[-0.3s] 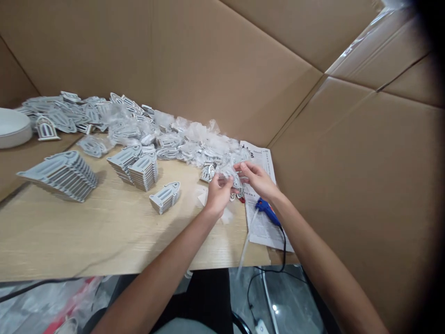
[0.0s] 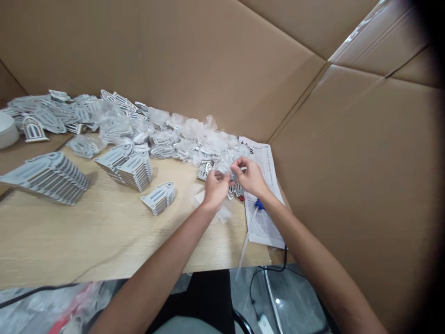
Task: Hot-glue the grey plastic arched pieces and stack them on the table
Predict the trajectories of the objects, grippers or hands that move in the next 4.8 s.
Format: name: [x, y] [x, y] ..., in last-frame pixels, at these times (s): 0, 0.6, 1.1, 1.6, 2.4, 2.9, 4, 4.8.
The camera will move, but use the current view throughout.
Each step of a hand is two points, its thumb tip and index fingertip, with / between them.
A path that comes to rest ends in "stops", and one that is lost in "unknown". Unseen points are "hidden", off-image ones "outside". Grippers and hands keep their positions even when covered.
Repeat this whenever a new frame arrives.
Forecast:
clear bag of grey arched pieces: [226, 168] [225, 186] hidden hidden hidden hidden hidden hidden
clear bag of grey arched pieces: hidden hidden [242, 165] [247, 166] [219, 171] [221, 185] hidden hidden
left hand: [233, 171]/[225, 172] [224, 163]/[228, 170] [221, 182]/[223, 181] [236, 174]/[231, 178] [217, 181]/[218, 162] [220, 167]/[218, 167] [232, 171]/[227, 169] [228, 170]/[221, 170]
right hand: [231, 166]/[234, 169] [226, 177]/[231, 176] [242, 168]/[244, 163] [248, 165]/[250, 160] [225, 165]/[229, 168] [226, 182]/[229, 180] [226, 169]/[232, 171] [225, 168]/[233, 165]

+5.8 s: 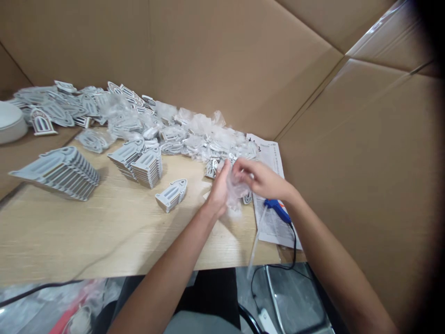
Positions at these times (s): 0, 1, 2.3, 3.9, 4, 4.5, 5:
clear bag of grey arched pieces: hidden [235, 157] [232, 189] hidden hidden hidden hidden
clear bag of grey arched pieces: hidden hidden hidden hidden [246, 154] [245, 156] [239, 172]
right hand: [237, 171]/[238, 172] [241, 146]/[245, 154] [237, 172]/[239, 176] [239, 187]/[241, 190] [248, 157]/[246, 163] [251, 149]/[255, 152] [235, 163]/[248, 163]

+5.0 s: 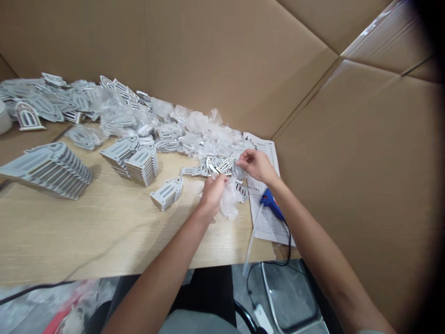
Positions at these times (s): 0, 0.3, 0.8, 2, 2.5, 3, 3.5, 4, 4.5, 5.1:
bunch of empty clear plastic bags: [228, 200] [231, 200] [231, 201] [229, 203] [230, 205] [229, 208] [239, 231] [229, 223] [227, 197] [233, 197]
clear bag of grey arched pieces: [236, 171] [237, 167] [232, 188] hidden hidden hidden hidden hidden hidden hidden
clear bag of grey arched pieces: hidden hidden hidden [233, 173] [244, 170] [232, 165] hidden hidden hidden hidden
clear bag of grey arched pieces: hidden hidden hidden hidden hidden hidden [223, 148] [233, 146] [237, 168] [242, 167]
left hand: [228, 169]/[225, 171] [229, 172]/[229, 176] [234, 171]/[231, 172] [240, 168]/[234, 172] [236, 182]/[231, 176] [231, 163]/[223, 180] [241, 216]/[238, 209] [223, 243]/[234, 235] [246, 185]/[229, 184] [233, 166]/[229, 174]
right hand: [232, 161]/[245, 162] [242, 153]/[254, 153] [237, 182]/[241, 179] [239, 171]/[243, 171] [248, 150]/[257, 156] [230, 146]/[233, 158] [223, 153]/[226, 151] [240, 140]/[244, 145] [242, 158]/[248, 164] [257, 156]/[260, 164]

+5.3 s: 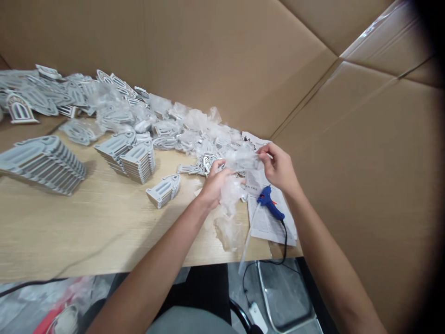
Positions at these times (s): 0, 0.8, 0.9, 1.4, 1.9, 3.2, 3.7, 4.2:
bunch of empty clear plastic bags: [230, 193] [231, 196] [231, 196] [236, 200] [197, 275] hidden hidden hidden
clear bag of grey arched pieces: [241, 162] [256, 146] [250, 154] [232, 167] hidden hidden hidden hidden
clear bag of grey arched pieces: hidden hidden hidden hidden [186, 143] [219, 187] hidden hidden
clear bag of grey arched pieces: hidden hidden hidden hidden hidden [174, 146] [183, 145] [199, 128]
right hand: [256, 152]/[259, 159] [276, 131]/[279, 141] [271, 136]/[277, 146] [223, 141]/[232, 150] [184, 138]/[187, 140] [230, 191]/[236, 197] [192, 154]/[184, 149] [209, 137]/[209, 129]

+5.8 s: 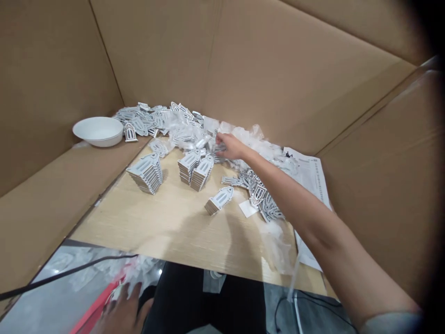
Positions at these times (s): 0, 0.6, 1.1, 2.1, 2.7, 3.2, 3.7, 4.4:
clear bag of grey arched pieces: [214, 146] [266, 167] [286, 166] hidden hidden hidden hidden hidden
clear bag of grey arched pieces: hidden hidden hidden [242, 158] [275, 160] hidden hidden hidden
left hand: [144, 296]/[137, 286] [179, 287]/[180, 272] [187, 291]/[187, 275] unknown
right hand: [218, 153]/[216, 146] [267, 170]/[271, 167] [290, 162]/[301, 165] [247, 156]/[250, 155] [281, 159]/[283, 161] [278, 169]/[277, 164] [281, 177]/[277, 180] [275, 190]/[272, 189]

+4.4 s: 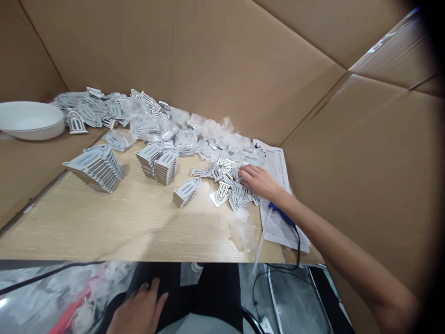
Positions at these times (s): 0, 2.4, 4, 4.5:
clear bag of grey arched pieces: hidden [255, 164] [257, 155] [252, 165]
left hand: [158, 292]/[157, 281] [148, 279]/[142, 272] unknown
right hand: [243, 181]/[241, 180] [256, 164]/[257, 159] [259, 154]/[262, 152] [251, 159]/[259, 165]

